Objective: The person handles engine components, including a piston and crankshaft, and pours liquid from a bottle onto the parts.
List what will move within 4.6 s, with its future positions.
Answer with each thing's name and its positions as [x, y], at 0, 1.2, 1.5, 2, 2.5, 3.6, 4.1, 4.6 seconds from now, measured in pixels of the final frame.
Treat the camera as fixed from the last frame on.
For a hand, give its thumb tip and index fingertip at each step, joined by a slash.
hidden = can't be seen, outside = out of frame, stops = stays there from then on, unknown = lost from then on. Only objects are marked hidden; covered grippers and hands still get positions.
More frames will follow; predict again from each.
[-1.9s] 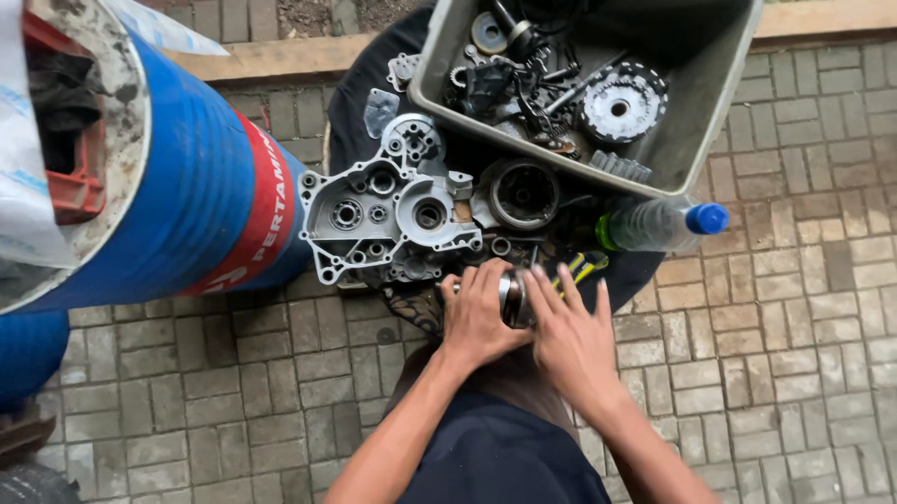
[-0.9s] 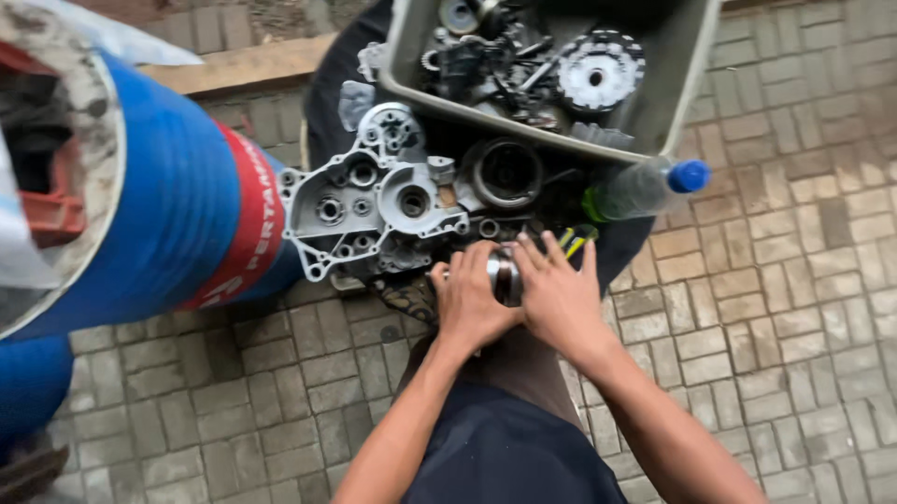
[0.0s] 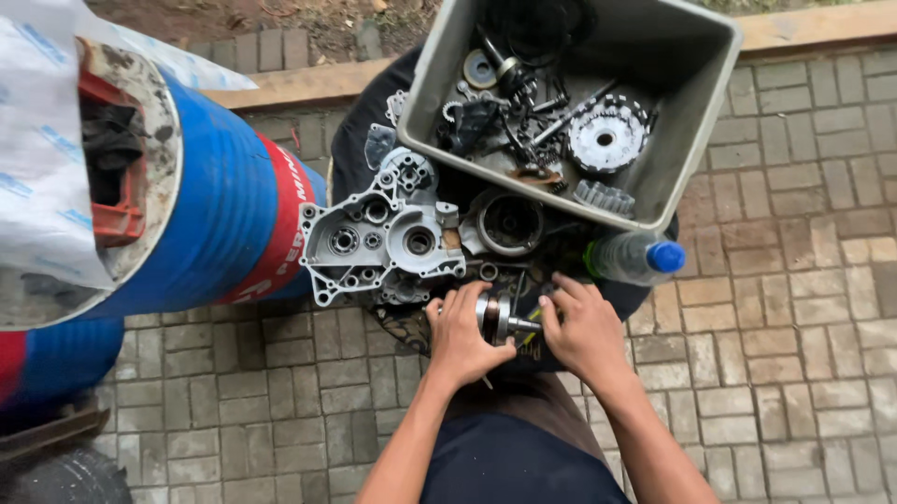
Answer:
flat dark sandpaper piece: [548, 290] [503, 299] hidden hidden hidden hidden hidden [507, 294]
right hand: [543, 302]/[550, 304] [522, 356]/[498, 323] [502, 341]/[495, 311] [505, 321]/[494, 304] [508, 311]/[497, 301] [515, 308]/[502, 299] [517, 327]/[501, 317] [500, 344]/[486, 336]

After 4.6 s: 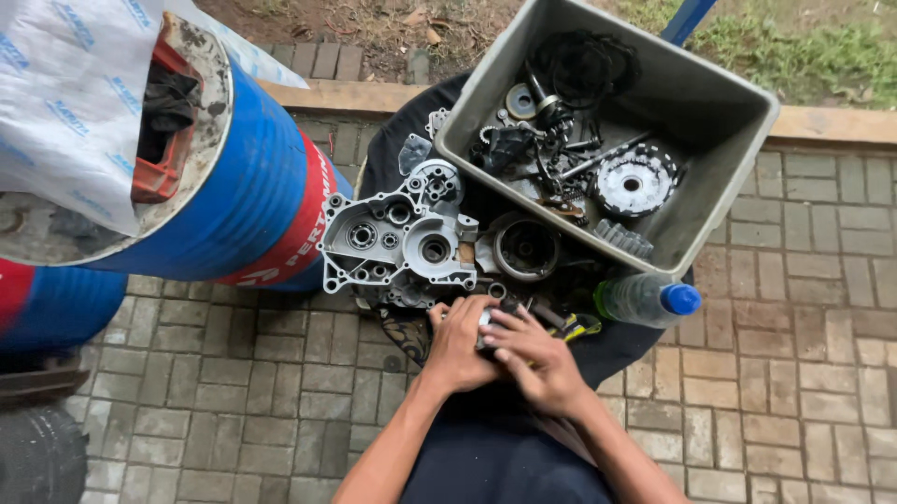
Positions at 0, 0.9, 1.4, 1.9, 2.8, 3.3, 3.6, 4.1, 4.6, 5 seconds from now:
flat dark sandpaper piece: [509, 304] hidden hidden hidden hidden [560, 311] [571, 308] [569, 286] stops
small rolled sandpaper strip: [548, 315] [548, 315] [548, 315] [548, 315] [548, 315] [548, 315] [548, 315] [542, 302] [538, 311] [508, 329]
left hand: [502, 363]/[498, 307] [505, 364]/[499, 304] [504, 363]/[501, 306] [505, 367]/[499, 308] [503, 364]/[496, 301] [508, 364]/[495, 299] [504, 332]/[498, 310] [473, 308]/[487, 307] [503, 371]/[501, 307] [503, 371]/[497, 305]
right hand: [495, 352]/[482, 342] [501, 344]/[489, 337] [498, 350]/[486, 343] [499, 351]/[487, 343] [516, 317]/[504, 314] [569, 312]/[562, 309] [582, 304]/[578, 300] [543, 323]/[548, 306] [552, 314]/[544, 315] [522, 329]/[511, 328]

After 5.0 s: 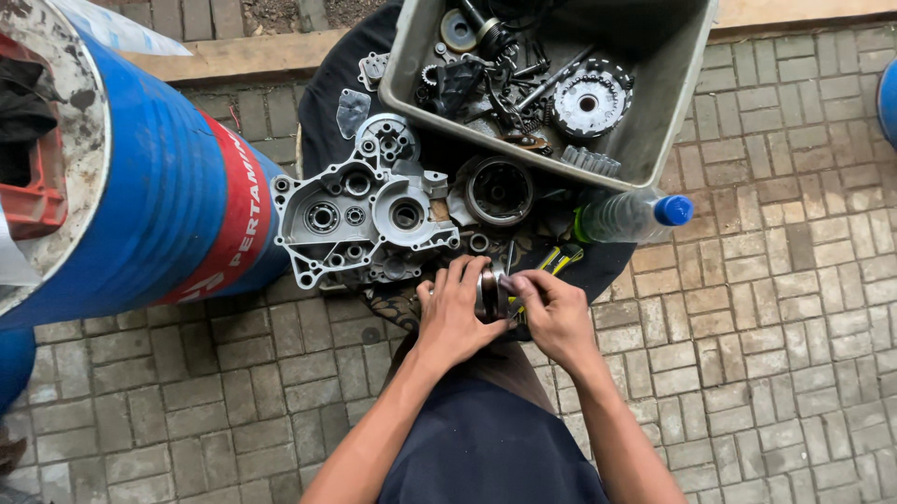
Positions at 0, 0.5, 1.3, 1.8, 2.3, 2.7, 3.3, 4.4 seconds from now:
small rolled sandpaper strip: [507, 283] [494, 264] [512, 277] [548, 276] [518, 272] [517, 264] [521, 271] [539, 275]
left hand: [509, 324]/[487, 261] [510, 315]/[488, 260] [508, 319]/[475, 251] [490, 330]/[471, 254] [493, 310]/[485, 254] [498, 315]/[486, 255] stops
right hand: [519, 279]/[508, 281] [493, 266]/[504, 270] [511, 275]/[517, 283] [552, 283]/[553, 276] [518, 273]/[521, 277] [515, 264]/[518, 264] [521, 274]/[525, 275] [536, 284]/[544, 267]

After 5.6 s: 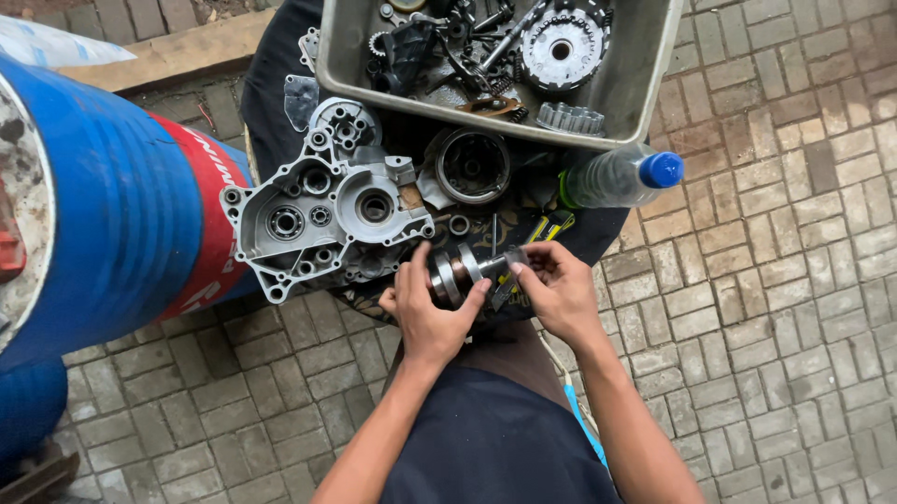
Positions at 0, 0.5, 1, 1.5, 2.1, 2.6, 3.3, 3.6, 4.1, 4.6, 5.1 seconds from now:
small rolled sandpaper strip: [516, 258] [504, 250] [500, 258] [496, 244] [508, 248] [505, 260] [520, 249] [540, 248] [507, 253] [505, 264] [533, 229]
left hand: [489, 284]/[426, 243] [494, 306]/[446, 250] [490, 306]/[447, 250] [489, 306]/[446, 251] [491, 305]/[446, 251] [491, 307]/[446, 253] [492, 308]/[445, 253] [491, 308]/[446, 253] [492, 305]/[446, 254] [493, 305]/[444, 252] [490, 296]/[438, 244]
right hand: [515, 266]/[520, 250] [489, 244]/[495, 239] [495, 259]/[503, 255] [491, 242]/[497, 237] [509, 246]/[512, 244] [498, 263]/[501, 260] [517, 256]/[517, 255] [544, 252]/[545, 247] [510, 244]/[518, 248] [509, 257]/[519, 259] [547, 226]/[540, 219]

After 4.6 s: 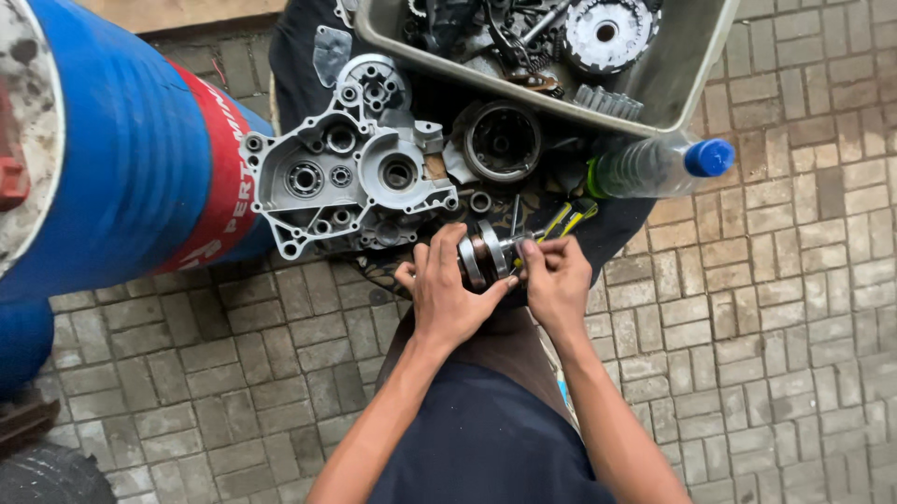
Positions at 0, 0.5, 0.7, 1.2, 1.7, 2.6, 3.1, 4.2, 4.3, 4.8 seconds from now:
small rolled sandpaper strip: [523, 249] [557, 216] [548, 227] [511, 229] [508, 230] [509, 238] [513, 224] [511, 220] [512, 228] [536, 257]
left hand: [509, 288]/[465, 228] [507, 278]/[460, 220] [507, 270]/[459, 215] stops
right hand: [528, 242]/[537, 246] [572, 214]/[565, 206] [561, 232]/[550, 219] [515, 237]/[513, 229] [516, 250]/[508, 238] [525, 259]/[510, 239] [530, 253]/[511, 225] [533, 244]/[508, 219] [537, 260]/[512, 226] [547, 285]/[535, 267]

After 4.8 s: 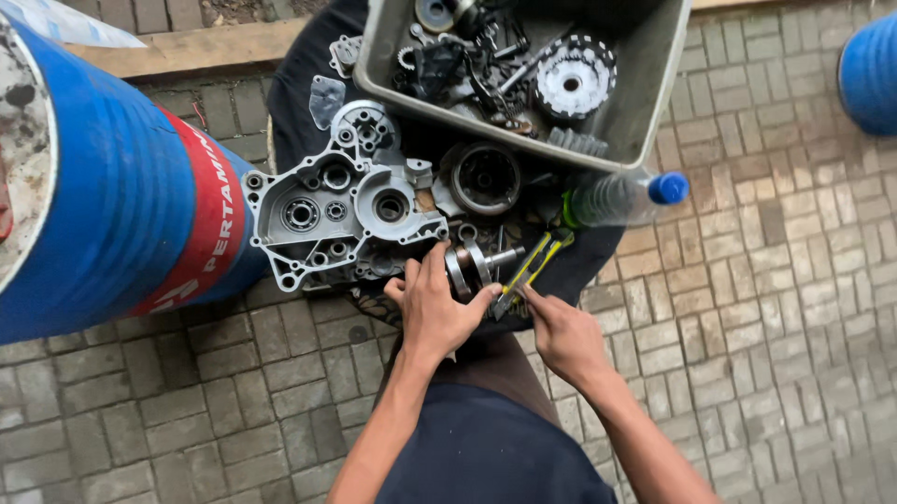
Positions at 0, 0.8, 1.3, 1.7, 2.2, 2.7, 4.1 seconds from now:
small rolled sandpaper strip: [521, 283] [506, 253] [500, 249] [505, 260] [501, 254] [508, 285] [518, 261]
right hand: [533, 308]/[520, 292] [516, 275]/[505, 251] [507, 265]/[498, 242] [513, 277]/[503, 254] [510, 270]/[501, 245] [521, 303]/[510, 282] [517, 259]/[518, 252]

